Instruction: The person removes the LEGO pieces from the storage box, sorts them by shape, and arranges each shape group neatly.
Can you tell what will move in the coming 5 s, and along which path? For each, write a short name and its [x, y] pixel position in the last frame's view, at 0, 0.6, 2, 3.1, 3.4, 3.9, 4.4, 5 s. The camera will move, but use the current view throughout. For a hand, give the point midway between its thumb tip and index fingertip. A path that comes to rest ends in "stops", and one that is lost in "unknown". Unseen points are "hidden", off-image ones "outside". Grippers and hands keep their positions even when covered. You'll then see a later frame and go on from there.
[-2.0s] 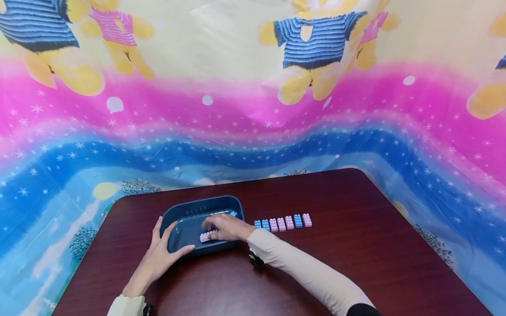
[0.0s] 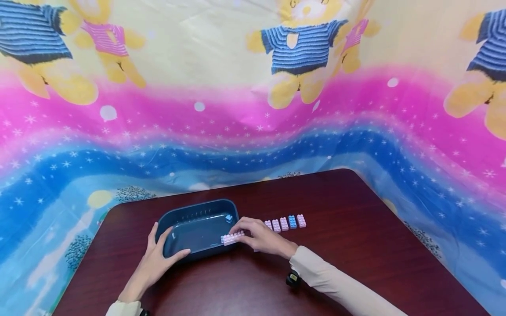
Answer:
long pink LEGO brick: [232, 238] [245, 239] [265, 258] stops
right hand: [234, 238] [245, 241] [266, 260] [263, 241] [249, 230] [235, 227] [224, 229] [219, 237]

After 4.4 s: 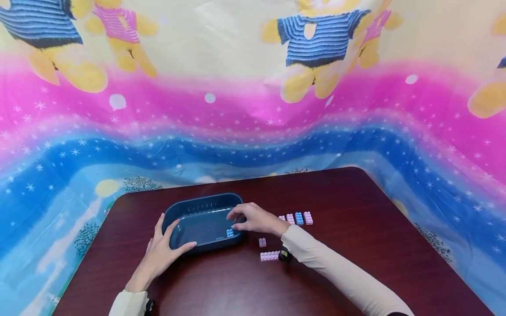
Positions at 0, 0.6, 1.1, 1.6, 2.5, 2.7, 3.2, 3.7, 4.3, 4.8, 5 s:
medium blue LEGO brick: [230, 233] [229, 233] [229, 233] [229, 232] [226, 232] [225, 232] [232, 218] [263, 209] [301, 211] [316, 212] [318, 215]
right hand: [232, 224] [226, 232] [228, 234] [228, 234] [225, 234] [224, 231] [233, 214] [265, 205] [303, 208] [317, 211] [317, 212]

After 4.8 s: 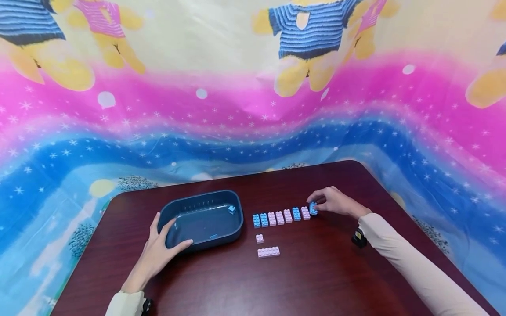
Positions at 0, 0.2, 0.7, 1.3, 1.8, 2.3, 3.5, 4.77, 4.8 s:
right hand: [314, 206] [314, 207] [312, 207] [315, 210] [312, 207] [294, 200] [235, 205] [228, 211] [228, 210]

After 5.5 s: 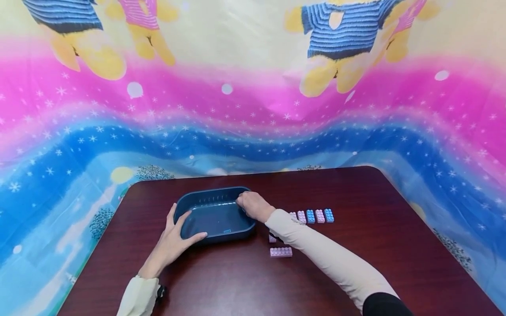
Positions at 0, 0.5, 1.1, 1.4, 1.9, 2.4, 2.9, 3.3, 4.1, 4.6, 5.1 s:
small square blue LEGO brick: hidden [239, 206] [245, 202] [251, 204] [263, 207] [277, 217] [284, 232] [284, 238] [284, 238] hidden hidden
right hand: [244, 208] [239, 207] [245, 204] [249, 207] [262, 208] [277, 220] [284, 234] [284, 240] [256, 214] [233, 222] [222, 231]

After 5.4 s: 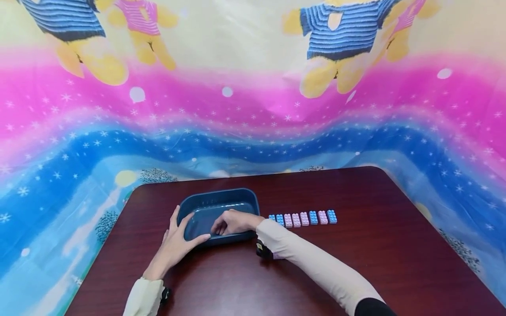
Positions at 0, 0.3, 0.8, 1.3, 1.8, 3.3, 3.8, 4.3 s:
small square blue LEGO brick: hidden hidden hidden hidden hidden [242, 224] [246, 221] [255, 219]
right hand: [218, 236] [210, 240] [228, 236] [240, 234] [247, 231] [241, 226] [244, 226] [253, 223]

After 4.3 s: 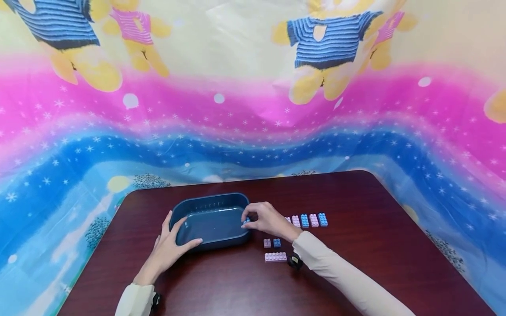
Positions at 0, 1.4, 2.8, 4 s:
small square blue LEGO brick: [247, 221] [286, 240] stops
right hand: [244, 226] [284, 243] [284, 244] [286, 240]

